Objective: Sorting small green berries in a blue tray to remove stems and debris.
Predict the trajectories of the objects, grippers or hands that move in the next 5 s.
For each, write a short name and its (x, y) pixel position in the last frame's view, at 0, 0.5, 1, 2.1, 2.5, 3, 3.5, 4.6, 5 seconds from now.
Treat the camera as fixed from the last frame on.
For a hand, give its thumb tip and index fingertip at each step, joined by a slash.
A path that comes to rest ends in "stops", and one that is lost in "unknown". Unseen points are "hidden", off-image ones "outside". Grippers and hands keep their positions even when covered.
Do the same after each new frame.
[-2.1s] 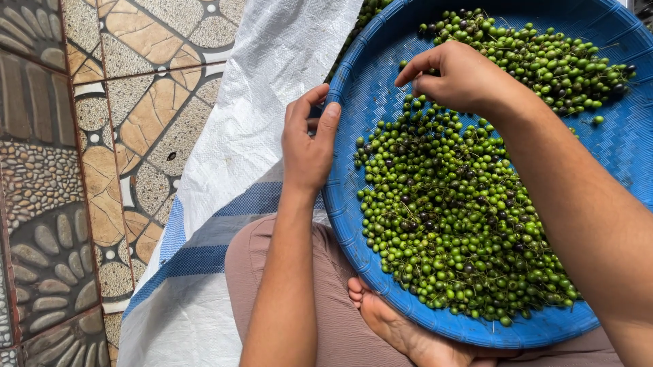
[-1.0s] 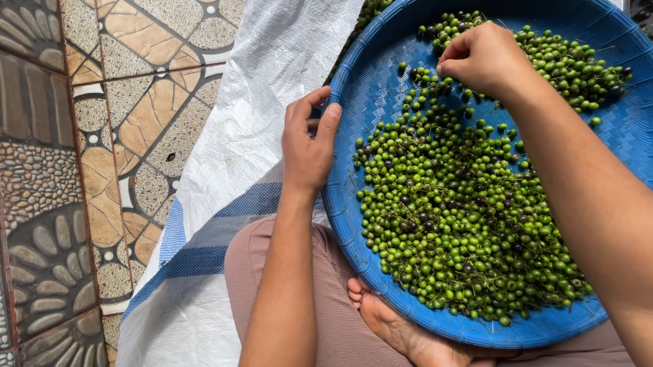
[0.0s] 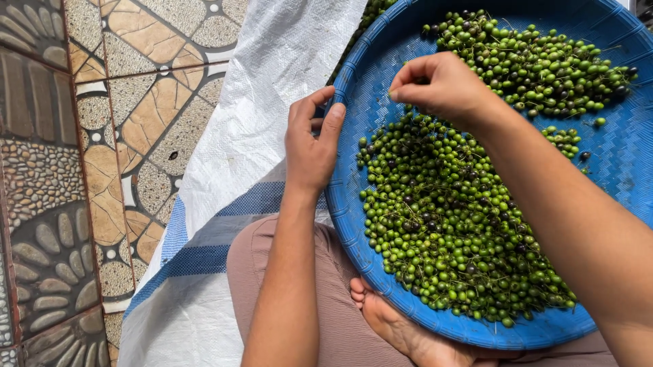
right hand: (389, 95)/(392, 96) (462, 50)/(446, 61) (485, 81)/(450, 86) (447, 78)/(415, 92) (426, 85)/(417, 79) (448, 48)/(443, 52) (467, 79)/(463, 75) (502, 121)/(497, 106) (515, 108)/(523, 110)

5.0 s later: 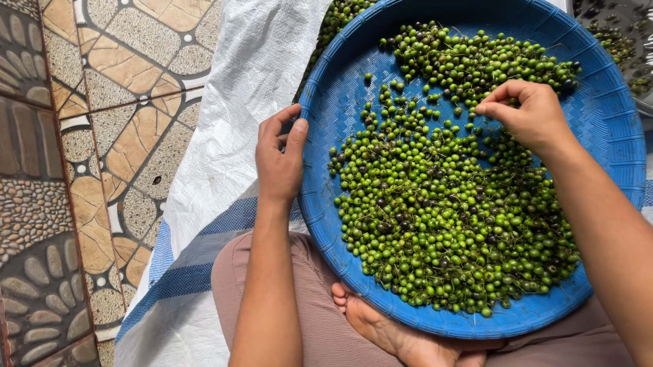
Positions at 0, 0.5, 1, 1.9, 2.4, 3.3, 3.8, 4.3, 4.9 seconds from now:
round blue tray of green berries: (472, 163) (451, 167) (441, 172) (458, 168) (456, 169) (461, 165) (466, 167) (468, 167) (459, 164)
left hand: (300, 121)/(300, 108) (295, 124)/(296, 110) (291, 127)/(294, 113) (292, 126)/(293, 112) (292, 126)/(292, 112) (293, 124)/(293, 110) (305, 132)/(298, 114) (376, 124)/(366, 101) (277, 148)/(287, 157)
right hand: (476, 108)/(483, 109) (644, 46)/(609, 46) outside (490, 106)/(489, 91) (484, 140)/(478, 138) (480, 111)/(457, 110) (581, 146)/(562, 137) (611, 148)/(596, 138) (618, 152)/(602, 158)

